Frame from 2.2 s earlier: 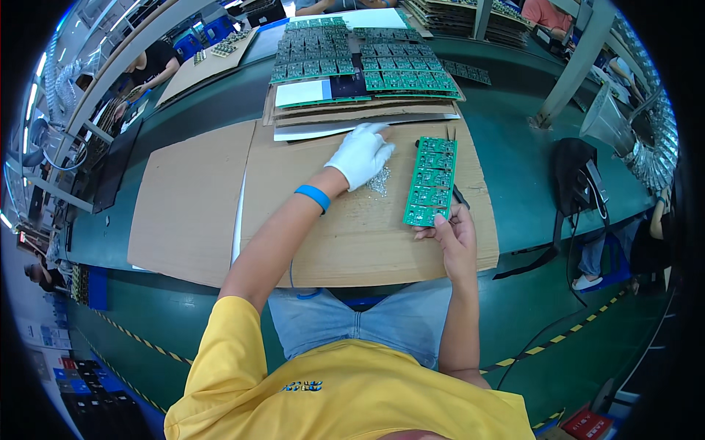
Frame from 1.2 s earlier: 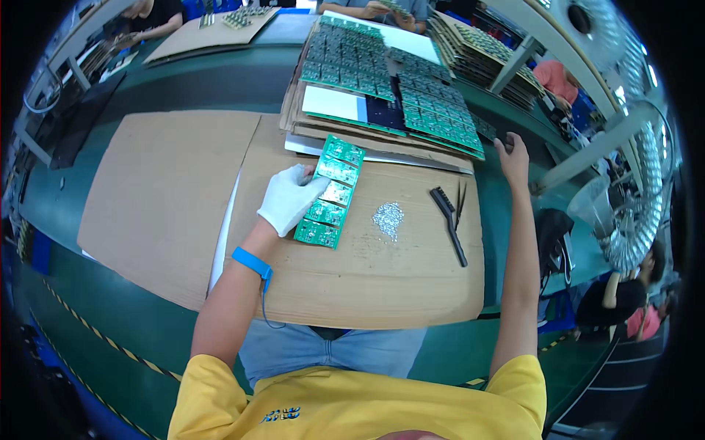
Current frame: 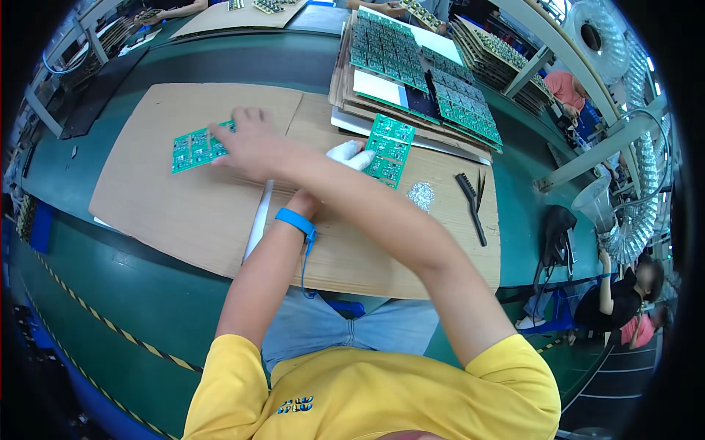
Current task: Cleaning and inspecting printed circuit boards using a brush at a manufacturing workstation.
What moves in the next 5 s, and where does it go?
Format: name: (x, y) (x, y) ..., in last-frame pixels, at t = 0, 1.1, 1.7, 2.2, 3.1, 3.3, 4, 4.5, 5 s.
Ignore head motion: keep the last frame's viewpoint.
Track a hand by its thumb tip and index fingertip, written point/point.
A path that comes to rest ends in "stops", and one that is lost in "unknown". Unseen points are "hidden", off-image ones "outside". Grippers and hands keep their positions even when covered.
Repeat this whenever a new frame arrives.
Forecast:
green circuit board panel: (387, 152) (336, 211) (334, 231) (340, 233) (335, 232) (336, 235) (334, 229) (332, 236) (398, 149)
black brush: (473, 206) (464, 198) (380, 223) (318, 260) (355, 241) (332, 261) (396, 224) (408, 222) (460, 187)
left hand: (361, 152)/(372, 146) (357, 241)/(330, 189) (363, 261)/(325, 198) (363, 261)/(334, 207) (362, 258)/(330, 204) (362, 258)/(331, 206) (361, 257)/(326, 206) (357, 251)/(325, 207) (403, 130)/(394, 113)
right hand: (219, 164)/(214, 128) (468, 208)/(473, 203) (387, 238)/(383, 220) (410, 239)/(396, 208) (390, 263)/(372, 239) (413, 244)/(401, 216) (400, 249)/(382, 221) (420, 249)/(412, 222) (456, 179)/(454, 168)

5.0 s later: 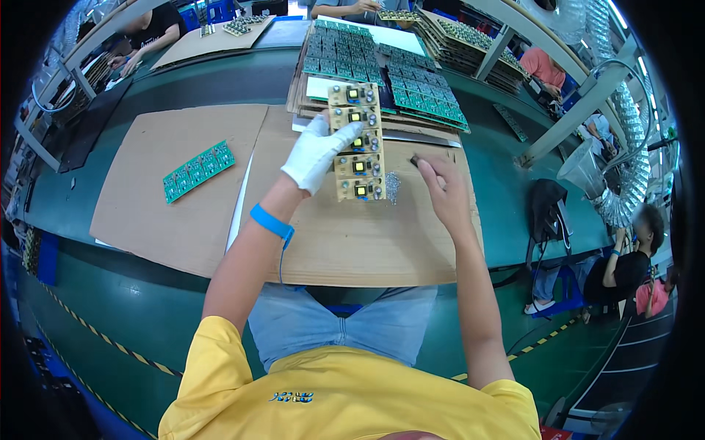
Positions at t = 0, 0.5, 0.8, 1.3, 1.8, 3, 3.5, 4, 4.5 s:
green circuit board panel: (357, 142) (351, 141) (355, 142) (356, 143) (356, 144) (356, 136) (337, 130) (346, 131) (329, 86)
black brush: (427, 172) (421, 158) stops
left hand: (357, 123)/(351, 110) (345, 134)/(349, 130) (338, 130)/(348, 133) (335, 131)/(346, 132) (336, 132)/(348, 133) (347, 134)/(351, 131) (361, 166)/(353, 108) (359, 161)/(357, 128) (350, 135)/(359, 128)
right hand: (424, 165)/(422, 155) (375, 164)/(369, 151) (381, 168)/(374, 154) (380, 169)/(373, 154) (382, 171)/(375, 154) (383, 171)/(376, 150) (363, 195)/(378, 137) (380, 173)/(372, 138) (374, 110)/(360, 89)

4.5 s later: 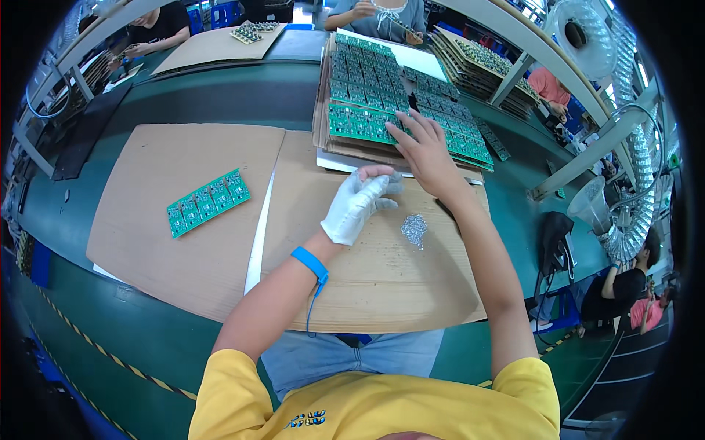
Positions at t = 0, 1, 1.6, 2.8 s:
green circuit board panel: (367, 124) (361, 104) (371, 107) (371, 107)
group of green circuit board panels: (456, 132) (456, 132) (452, 128) (430, 98)
left hand: (382, 177)/(389, 168) (383, 186)/(393, 185) (384, 188)/(396, 190) (382, 194)/(393, 197)
right hand: (403, 146)/(390, 123) (382, 126)/(379, 108) (438, 132)/(439, 116) (448, 88)/(443, 83)

